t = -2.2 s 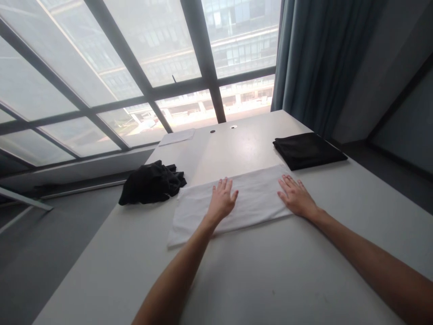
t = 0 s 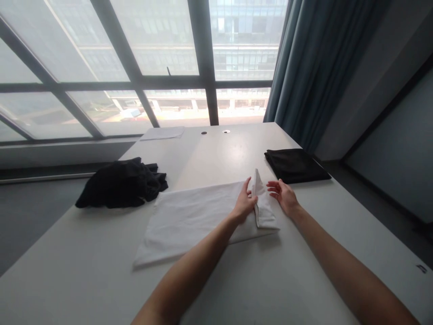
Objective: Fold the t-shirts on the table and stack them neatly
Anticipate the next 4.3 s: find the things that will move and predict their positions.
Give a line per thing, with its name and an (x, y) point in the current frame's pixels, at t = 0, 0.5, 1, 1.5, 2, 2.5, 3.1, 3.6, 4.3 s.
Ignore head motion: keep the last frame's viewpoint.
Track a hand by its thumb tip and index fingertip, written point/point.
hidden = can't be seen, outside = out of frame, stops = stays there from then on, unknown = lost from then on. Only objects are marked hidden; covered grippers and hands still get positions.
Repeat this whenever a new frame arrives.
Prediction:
white t-shirt: (210, 217) (206, 217) (206, 213) (190, 220) (183, 224) (186, 224) (188, 223) (193, 222) (196, 221)
left hand: (258, 199)/(252, 179) (259, 194)/(251, 173) (212, 184)/(203, 163) (168, 212)/(168, 191) (155, 220)/(157, 195) (153, 228)/(155, 204) (153, 225)/(156, 207) (183, 222)/(182, 206) (183, 202)/(182, 191)
right hand: (278, 178)/(269, 183) (275, 182)/(267, 186) (250, 216)/(245, 196) (233, 243)/(215, 223) (230, 244)/(210, 229) (229, 245)/(209, 232) (228, 245)/(209, 233) (219, 251)/(207, 237) (201, 202)/(207, 188)

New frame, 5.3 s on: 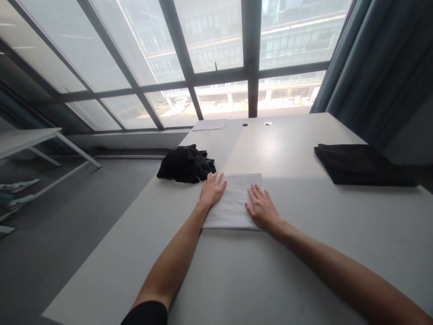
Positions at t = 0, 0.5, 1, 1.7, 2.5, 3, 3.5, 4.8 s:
white t-shirt: (234, 201) (229, 201) (228, 200) (234, 207) (248, 202) (268, 179) (297, 215) (366, 156)
left hand: (226, 182)/(223, 174) (210, 190)/(204, 189) (216, 196)/(209, 194) (222, 187)/(212, 170) (239, 188)/(238, 180) (238, 181)/(253, 184) (272, 208)/(268, 195) (345, 150)/(337, 140)
right hand: (247, 203)/(249, 189) (248, 203)/(249, 189) (247, 202)/(244, 192) (225, 181)/(223, 182) (249, 180)/(249, 178) (278, 146)/(272, 141) (321, 192)/(318, 191) (380, 142)/(380, 143)

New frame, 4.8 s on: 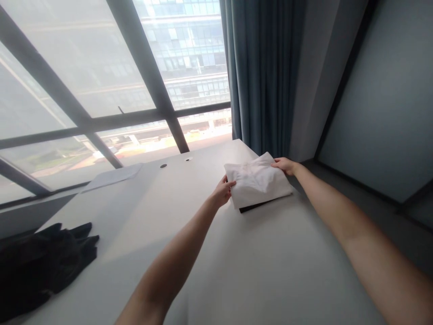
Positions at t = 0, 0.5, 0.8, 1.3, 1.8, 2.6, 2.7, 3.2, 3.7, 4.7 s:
left hand: (239, 182)/(235, 172) (238, 185)/(235, 175) (240, 188)/(234, 177) (237, 183)/(225, 171) (247, 179)/(244, 171) (251, 187)/(249, 178) (244, 187)/(242, 177) (176, 244)/(176, 229) (165, 265)/(166, 246) (166, 266)/(166, 247)
right hand: (265, 165)/(267, 165) (271, 171)/(273, 170) (268, 172)/(272, 172) (272, 169)/(272, 167) (254, 172)/(255, 166) (268, 177)/(267, 171) (268, 179)/(267, 173) (195, 234)/(193, 223) (176, 256)/(179, 241) unknown

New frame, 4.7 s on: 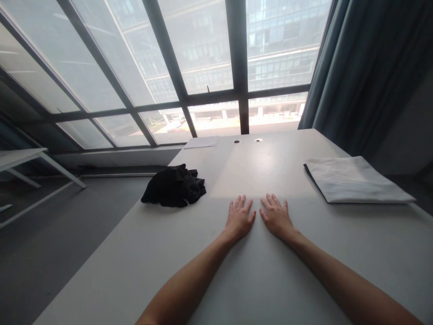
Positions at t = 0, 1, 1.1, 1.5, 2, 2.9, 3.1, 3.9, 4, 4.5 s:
black Nike t-shirt: (175, 183) (175, 183) (176, 183) (176, 183) (176, 182) (228, 187) (240, 191) (248, 203) (250, 201) (260, 211)
left hand: (255, 213)/(253, 201) (191, 188)/(177, 181) (187, 189)/(178, 182) (181, 188)/(178, 182) (177, 186)/(174, 179) (240, 207)/(241, 194) (248, 211)/(252, 201) (240, 201)/(241, 199) (254, 214)/(257, 210) (251, 207)/(258, 202)

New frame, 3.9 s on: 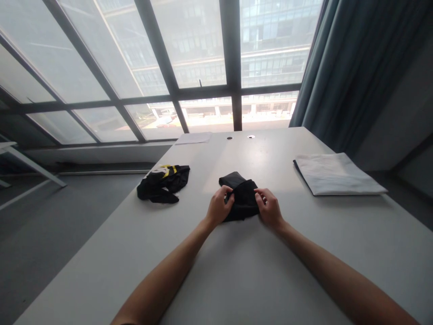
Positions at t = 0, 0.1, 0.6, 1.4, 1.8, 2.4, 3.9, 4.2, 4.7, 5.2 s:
black Nike t-shirt: (240, 198) (242, 196) (252, 206) (250, 212) (239, 210) (237, 191) (240, 207) (235, 222) (253, 225) (258, 222)
left hand: (232, 196)/(233, 193) (245, 207)/(248, 204) (243, 201)/(249, 196) (230, 194)/(227, 199) (212, 177)/(214, 181) (190, 172)/(191, 176) (197, 203)/(196, 201) (195, 212)/(195, 212) (230, 217)/(234, 201) (225, 193)/(228, 190)
right hand: (258, 193)/(254, 192) (264, 187)/(260, 187) (263, 196)/(261, 194) (276, 189)/(273, 188) (262, 212)/(254, 211) (284, 189)/(278, 190) (266, 190)/(271, 184) (267, 190)/(267, 188) (274, 209)/(265, 200) (264, 213)/(266, 200)

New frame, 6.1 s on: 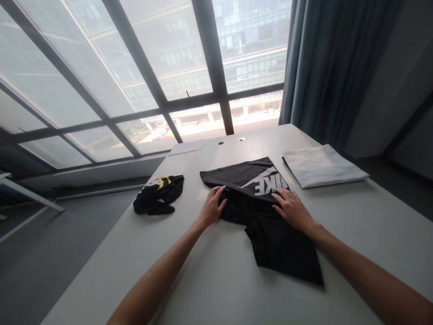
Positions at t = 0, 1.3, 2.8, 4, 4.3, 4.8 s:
black Nike t-shirt: (257, 207) (248, 211) (264, 238) (248, 257) (251, 248) (250, 229)
left hand: (225, 199)/(226, 186) (196, 255)/(203, 247) (221, 254)/(224, 236) (211, 246)/(207, 230) (218, 205)/(210, 196) (236, 267)/(241, 249)
right hand: (274, 204)/(271, 195) (279, 252)/(277, 257) (346, 248)/(340, 241) (300, 252)/(293, 230) (300, 253)/(294, 229) (307, 301)/(299, 287)

